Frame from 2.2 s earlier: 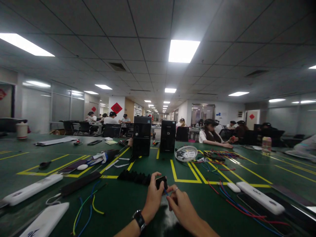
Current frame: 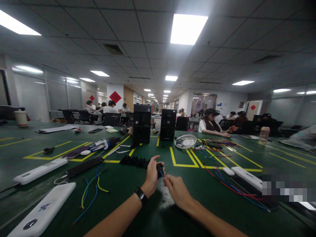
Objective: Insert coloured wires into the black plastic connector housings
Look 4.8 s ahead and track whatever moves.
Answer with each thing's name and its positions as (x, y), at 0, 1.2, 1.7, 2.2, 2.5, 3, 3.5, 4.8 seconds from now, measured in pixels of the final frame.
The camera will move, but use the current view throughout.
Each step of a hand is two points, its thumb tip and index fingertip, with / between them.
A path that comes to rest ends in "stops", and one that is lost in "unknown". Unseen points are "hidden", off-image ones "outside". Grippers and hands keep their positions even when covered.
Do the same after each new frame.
black plastic connector housing: (159, 170) (156, 168) (166, 174) (160, 164) (176, 162) (193, 162) (201, 161) (201, 161)
short blue wire: (162, 174) (165, 172) (166, 165) (159, 161) (175, 158) hidden hidden (85, 185)
row of black connector housings: (135, 162) (135, 162) (135, 162) (145, 162) (163, 161) (182, 159) (185, 160) (185, 160)
black plastic connector housing: hidden hidden hidden hidden hidden (167, 163) hidden (158, 165)
left hand: (158, 160)/(160, 157) (151, 156)/(153, 157) (158, 158)/(158, 156) (136, 162)/(136, 155) (155, 163)/(153, 156) (172, 153)/(169, 146) (157, 154)/(157, 148) (165, 170)/(161, 158)
right hand: (164, 178)/(163, 188) (167, 175)/(166, 181) (163, 177)/(166, 170) (157, 168)/(158, 159) (175, 165)/(175, 155) (195, 155)/(192, 157) (141, 174)/(143, 173) (198, 162)/(197, 163)

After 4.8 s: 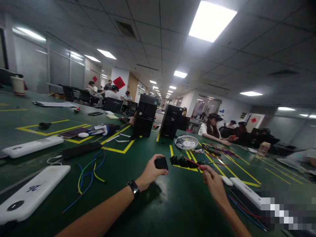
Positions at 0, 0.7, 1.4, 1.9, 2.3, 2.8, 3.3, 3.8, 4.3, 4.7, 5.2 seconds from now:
black plastic connector housing: (161, 164) (151, 147) (155, 149) (155, 149) (156, 150) (155, 150) (155, 150) (155, 152) (163, 159) (163, 160) (159, 163)
red wire: (203, 171) (169, 192) (168, 190) (178, 176) (175, 177) (174, 177) (173, 178) (171, 180) (177, 190) (174, 189) (171, 188)
left hand: (168, 171)/(164, 157) (156, 155)/(153, 140) (156, 157)/(155, 142) (155, 155)/(155, 142) (154, 154)/(155, 142) (154, 153)/(155, 143) (157, 152)/(155, 142) (157, 153)/(151, 141) (167, 163)/(158, 145) (160, 153)/(161, 147) (156, 152)/(160, 155)
right hand: (204, 169)/(201, 169) (164, 169)/(164, 178) (164, 168)/(160, 177) (172, 170)/(167, 161) (169, 173)/(164, 165) (168, 173)/(163, 166) (167, 174)/(161, 167) (165, 175)/(161, 174) (164, 172)/(161, 181) (164, 172)/(162, 182) (163, 173)/(159, 183)

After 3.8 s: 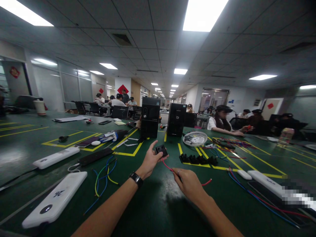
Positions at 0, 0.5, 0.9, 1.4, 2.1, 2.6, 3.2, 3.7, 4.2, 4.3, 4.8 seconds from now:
black plastic connector housing: (161, 151) (170, 157) (169, 157) (164, 161) (162, 163) (163, 159) (162, 159) (154, 164) (144, 155) stops
red wire: (182, 178) (189, 187) (188, 187) (184, 186) (180, 195) (180, 190) (181, 193) (182, 195) (185, 194) (186, 194) (152, 185)
left hand: (164, 152)/(157, 141) (175, 161)/(165, 144) (166, 151)/(167, 145) (163, 152)/(167, 154) (161, 153)/(159, 151) (160, 151)/(158, 149) (160, 150)/(159, 148) (156, 152)/(157, 156) (149, 145)/(148, 150) (149, 144)/(148, 148) (166, 137)/(165, 138)
right hand: (175, 173)/(170, 173) (173, 171)/(172, 180) (173, 170)/(172, 180) (171, 171)/(168, 182) (164, 175)/(162, 181) (167, 172)/(165, 182) (165, 174)/(164, 184) (165, 180)/(165, 187) (177, 195)/(175, 181) (183, 198)/(180, 187) unknown

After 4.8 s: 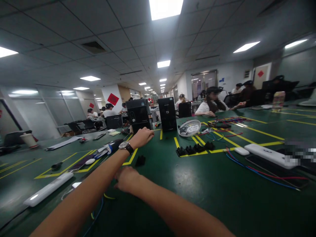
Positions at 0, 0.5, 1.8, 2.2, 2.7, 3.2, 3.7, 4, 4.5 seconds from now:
red wire: (148, 191) (113, 192) stops
black plastic connector housing: (180, 151) (180, 151) (166, 169) (152, 160) stops
long blue wire: hidden hidden (224, 176) (172, 176) (172, 178) (172, 179) (174, 178) (172, 177) (175, 183)
left hand: (154, 137)/(154, 138) (184, 154)/(179, 149) (158, 158)/(165, 158) (145, 153)/(150, 151) (144, 153)/(148, 151) (145, 154)/(148, 151) (153, 158)/(149, 151) stops

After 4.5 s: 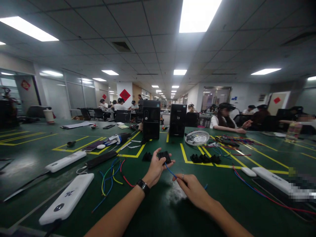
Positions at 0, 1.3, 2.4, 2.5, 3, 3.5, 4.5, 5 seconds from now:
black plastic connector housing: (164, 158) (167, 163) (166, 164) stops
long blue wire: (184, 183) (184, 178) (185, 189) (185, 190) (184, 192) (182, 188) (184, 191) (184, 188)
left hand: (166, 157)/(161, 149) (164, 154)/(166, 152) (162, 155)/(164, 154) (161, 156)/(164, 155) (161, 154)/(163, 153) stops
right hand: (178, 178)/(173, 183) (177, 172)/(175, 181) (172, 179)/(171, 185) stops

